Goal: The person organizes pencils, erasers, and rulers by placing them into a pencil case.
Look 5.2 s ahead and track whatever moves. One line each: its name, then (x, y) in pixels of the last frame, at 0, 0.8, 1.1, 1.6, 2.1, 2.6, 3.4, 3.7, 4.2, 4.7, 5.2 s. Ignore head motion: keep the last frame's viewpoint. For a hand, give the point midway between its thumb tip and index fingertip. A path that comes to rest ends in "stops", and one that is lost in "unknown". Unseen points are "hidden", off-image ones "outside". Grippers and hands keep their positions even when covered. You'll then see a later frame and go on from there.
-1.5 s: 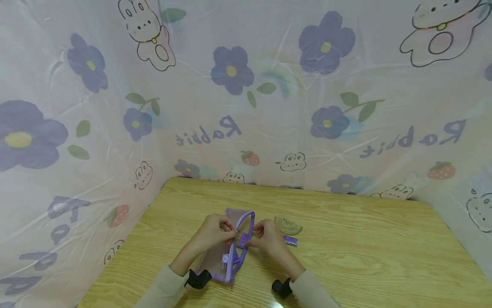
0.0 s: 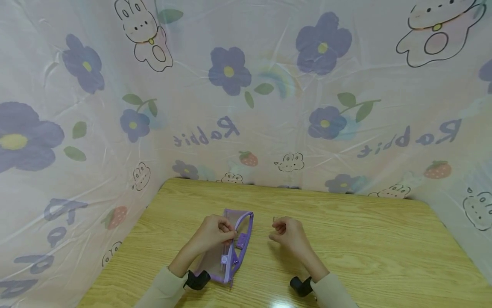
purple rectangular eraser: (288, 241) (288, 241) (288, 241) (288, 241) (288, 241) (288, 241) (289, 241) (288, 240) (281, 235) (272, 232) (266, 230)
right hand: (273, 234) (289, 237) (293, 240) (294, 244) (295, 245) (295, 246) (295, 245) (294, 245) (287, 241) (278, 237) (271, 236)

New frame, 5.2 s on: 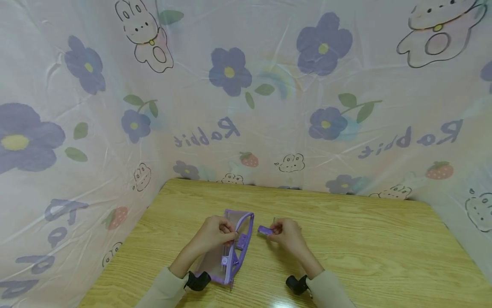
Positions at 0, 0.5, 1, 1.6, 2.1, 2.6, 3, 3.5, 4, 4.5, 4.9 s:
purple rectangular eraser: (266, 231) (261, 232) (258, 231) (255, 232) (254, 232) (251, 231) (251, 231) (250, 231) (247, 232) stops
right hand: (271, 237) (266, 237) (263, 236) (260, 237) (258, 237) (257, 236) (257, 237) (256, 236) stops

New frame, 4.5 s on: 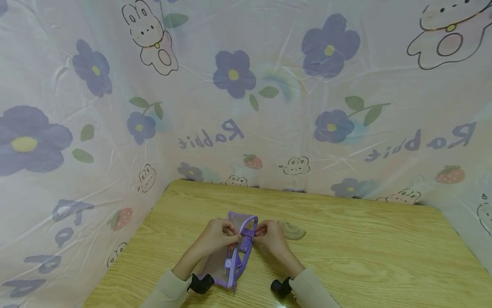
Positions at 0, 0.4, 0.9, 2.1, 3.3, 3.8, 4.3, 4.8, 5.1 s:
right hand: (256, 237) (256, 237) (262, 234) (278, 231) (294, 231) (298, 235) stops

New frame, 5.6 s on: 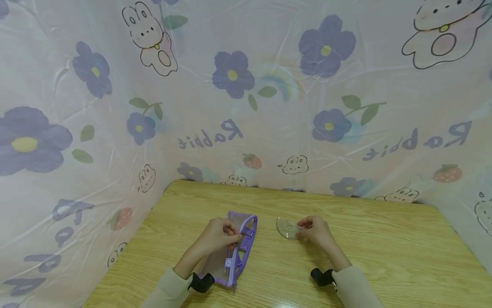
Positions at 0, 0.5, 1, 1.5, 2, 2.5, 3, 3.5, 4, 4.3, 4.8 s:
clear plastic protractor: (288, 228) (288, 229) (289, 230) (285, 230) (279, 232) (270, 235) (261, 236) (255, 238) (249, 239) (246, 239) (244, 240)
right hand: (300, 232) (301, 231) (301, 233) (298, 233) (292, 234) (283, 236) (273, 236) (267, 238) (262, 240) (259, 239) (254, 241)

